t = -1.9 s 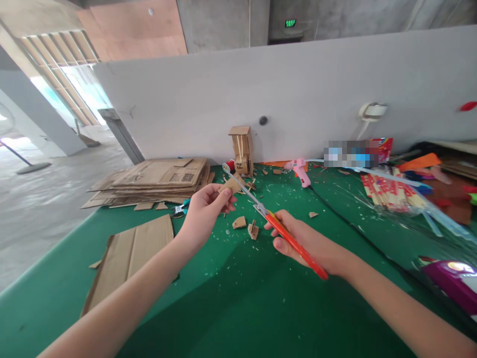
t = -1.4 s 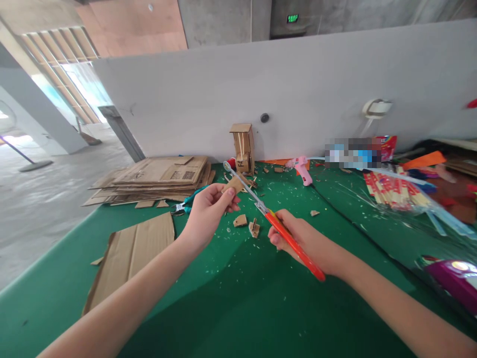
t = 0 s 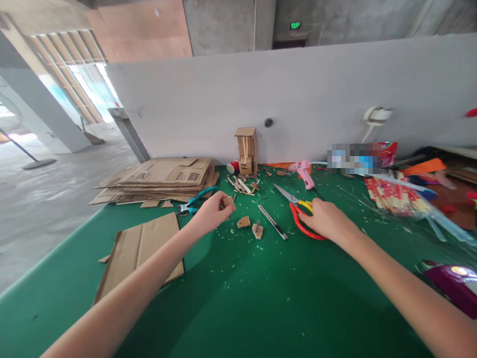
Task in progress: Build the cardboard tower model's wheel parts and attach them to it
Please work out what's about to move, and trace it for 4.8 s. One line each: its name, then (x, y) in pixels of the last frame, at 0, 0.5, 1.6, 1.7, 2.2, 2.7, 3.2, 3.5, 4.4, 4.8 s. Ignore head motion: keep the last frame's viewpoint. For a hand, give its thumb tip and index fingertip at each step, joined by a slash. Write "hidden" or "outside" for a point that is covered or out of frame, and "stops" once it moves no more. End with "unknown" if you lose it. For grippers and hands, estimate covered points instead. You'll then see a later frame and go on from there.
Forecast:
white marker pen: hidden hidden hidden hidden hidden hidden (253, 170) (261, 206) (290, 217) (279, 214)
cardboard piece with a stick axle: (257, 231) (257, 231) (257, 231) (257, 231) (257, 231) (257, 231) (267, 216) (272, 216) (272, 216) (268, 218)
slim metal utility knife: (272, 222) (272, 213) (279, 208) (282, 210) (289, 208) stops
left hand: (234, 207)/(230, 205) (230, 214)/(230, 215) (231, 213)/(231, 215) (231, 203)/(234, 199) (251, 193)/(258, 190) (251, 190)/(250, 191) (250, 184)/(254, 179) (249, 200)/(249, 199) (258, 242)/(260, 243) (254, 234)/(258, 224)
right hand: (300, 210)/(311, 213) (277, 216)/(279, 218) (278, 210)/(281, 211) (278, 211)/(281, 211) (280, 212)/(283, 212) (272, 228)/(258, 224) (271, 217)/(278, 220) (279, 212)/(279, 201) (283, 221)/(276, 214) (273, 220)/(271, 222)

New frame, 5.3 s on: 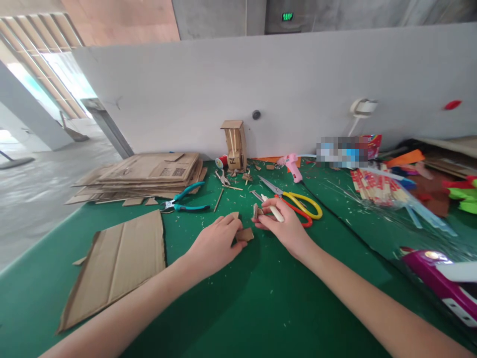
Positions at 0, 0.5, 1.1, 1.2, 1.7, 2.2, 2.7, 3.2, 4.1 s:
white marker pen: (273, 209) (267, 214) (263, 213) (263, 213) (265, 217) (264, 219) (265, 222) (266, 222) (262, 223)
small rectangular cardboard piece: (245, 235) (246, 218) (248, 219) (248, 219) (250, 220) (252, 224) (249, 226) (249, 227) (245, 229)
cardboard piece with a stick axle: (256, 213) (249, 209) (245, 212) (245, 211) (245, 213) (243, 217) (240, 221) (242, 222) (241, 216)
left hand: (242, 239)/(238, 237) (249, 224)/(239, 201) (253, 224)/(249, 214) (253, 223)/(249, 215) (249, 224)/(246, 221) (246, 227)/(248, 213) (246, 232)/(246, 220) (247, 231)/(247, 220) (244, 223)/(235, 225)
right hand: (258, 215)/(263, 207) (254, 221)/(258, 211) (253, 221)/(256, 213) (253, 219)/(255, 213) (252, 229)/(252, 218) (253, 231)/(250, 223) (254, 234)/(252, 226) (254, 235)/(252, 227) (259, 234)/(248, 223)

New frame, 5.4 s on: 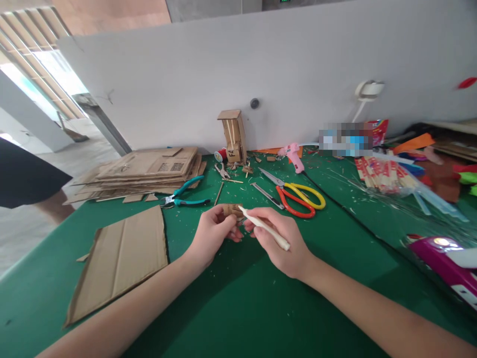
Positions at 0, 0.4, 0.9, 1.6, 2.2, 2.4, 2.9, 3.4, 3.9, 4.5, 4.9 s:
white marker pen: (264, 228) (267, 235) (265, 233) (272, 227) (271, 223) (272, 223) (268, 220) (270, 234) (269, 233) (272, 220) (275, 213)
small rectangular cardboard piece: (233, 211) (234, 214) (233, 215) (239, 215) (246, 211) (249, 211) (244, 211) (244, 215) (243, 215) (248, 219) (253, 213)
cardboard piece with a stick axle: hidden hidden hidden (241, 225) (243, 221) (243, 219) (235, 217) (231, 225) (231, 225) (238, 225) (226, 214)
left hand: (239, 218)/(240, 213) (244, 223)/(243, 219) (244, 225)/(243, 222) (244, 225)/(245, 220) (254, 230)/(252, 219) (254, 224)/(249, 220) (243, 223)/(245, 217) (242, 229)/(242, 224) (240, 229)/(242, 222) (245, 232)/(248, 224) (236, 216)/(231, 205)
right hand: (255, 230)/(247, 218) (248, 229)/(248, 224) (248, 228)/(248, 225) (254, 220)/(249, 211) (254, 221)/(254, 206) (254, 220)/(257, 206) (253, 216)/(253, 204) (249, 224)/(250, 226) (249, 222)/(252, 228) (254, 213)/(251, 206) (260, 207)/(257, 203)

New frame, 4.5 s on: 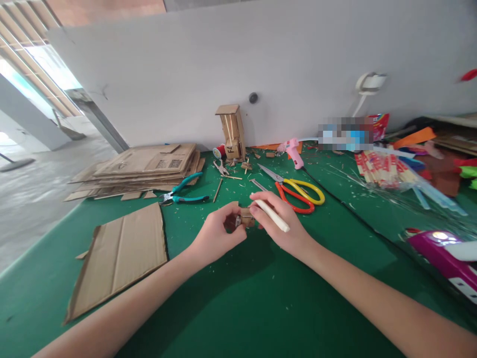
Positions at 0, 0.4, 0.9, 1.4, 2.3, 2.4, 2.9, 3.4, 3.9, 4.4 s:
white marker pen: (271, 215) (273, 208) (266, 211) (265, 213) (252, 195) (238, 187) (230, 184) stops
cardboard piece with a stick axle: (237, 221) (225, 210) (222, 212) (231, 232) (231, 232) (231, 232) (230, 234) (225, 229) hidden hidden
left hand: (244, 228)/(247, 219) (234, 212)/(230, 201) (229, 213)/(234, 203) (238, 211)/(242, 205) (222, 209)/(228, 204) (221, 209)/(226, 207) (227, 237)/(230, 229) (219, 226)/(227, 222) (233, 224)/(235, 220) (233, 224)/(240, 218)
right hand: (253, 208)/(249, 201) (259, 202)/(256, 198) (255, 207)/(253, 200) (251, 207)/(252, 201) (255, 206)/(251, 197) (255, 205)/(242, 202) (254, 184)/(250, 177) (303, 191)/(304, 188) (297, 191)/(297, 192) (284, 192)/(296, 191)

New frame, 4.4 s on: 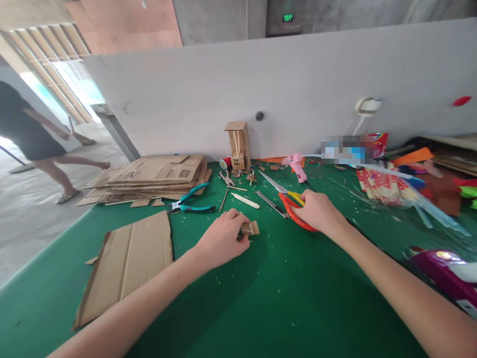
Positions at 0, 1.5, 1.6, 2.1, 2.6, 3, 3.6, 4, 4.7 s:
scissors with red and yellow handles: (289, 201) (276, 216) (276, 216) (278, 216) (278, 217) (279, 218) (276, 219) (275, 218) (272, 220)
small rectangular cardboard piece: (252, 228) (232, 192) (232, 192) (232, 193) (233, 194) (233, 195) stops
left hand: (242, 236)/(248, 230) (239, 199)/(227, 194) (239, 199)/(227, 195) (238, 199)/(224, 195) (239, 200)/(225, 197) (239, 202)/(226, 199) (238, 203)/(226, 199) stops
right hand: (291, 206)/(301, 205) (275, 234)/(283, 234) (275, 234)/(282, 233) (276, 234)/(277, 231) (277, 236)/(279, 232) (278, 236)/(283, 234) (278, 230)/(282, 233) (276, 233)/(283, 234) (271, 240)/(280, 234)

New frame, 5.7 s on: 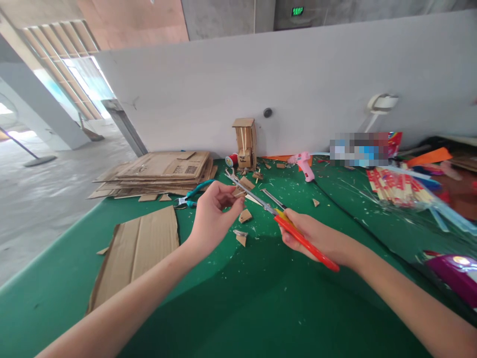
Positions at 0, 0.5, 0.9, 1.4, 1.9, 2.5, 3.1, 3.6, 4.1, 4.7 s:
scissors with red and yellow handles: (280, 217) (279, 217) (282, 209) (291, 201) (292, 200) (292, 202) (289, 199) (281, 206) (285, 212) (283, 217)
small rectangular cardboard piece: (238, 192) (239, 192) (239, 193) hidden hidden (246, 201) (244, 197) (238, 184) stops
cardboard piece with a stick axle: (241, 238) (241, 238) (241, 238) (241, 238) (256, 228) (248, 225) (257, 228) stops
left hand: (246, 200)/(235, 194) (246, 198)/(235, 193) (247, 201)/(238, 187) (248, 205)/(241, 204) (261, 234)/(262, 226) (253, 208)/(251, 197) (251, 197)/(247, 192) (240, 189)/(239, 192) (242, 188)/(241, 194) (242, 190)/(243, 197)
right hand: (279, 240)/(292, 235) (276, 234)/(291, 233) (277, 226)/(293, 228) (284, 213)/(287, 222) (285, 209)/(287, 220) (287, 212)/(291, 224) (283, 211)/(289, 221) (281, 221)/(287, 228) (285, 231)/(284, 235) (284, 236)/(282, 239)

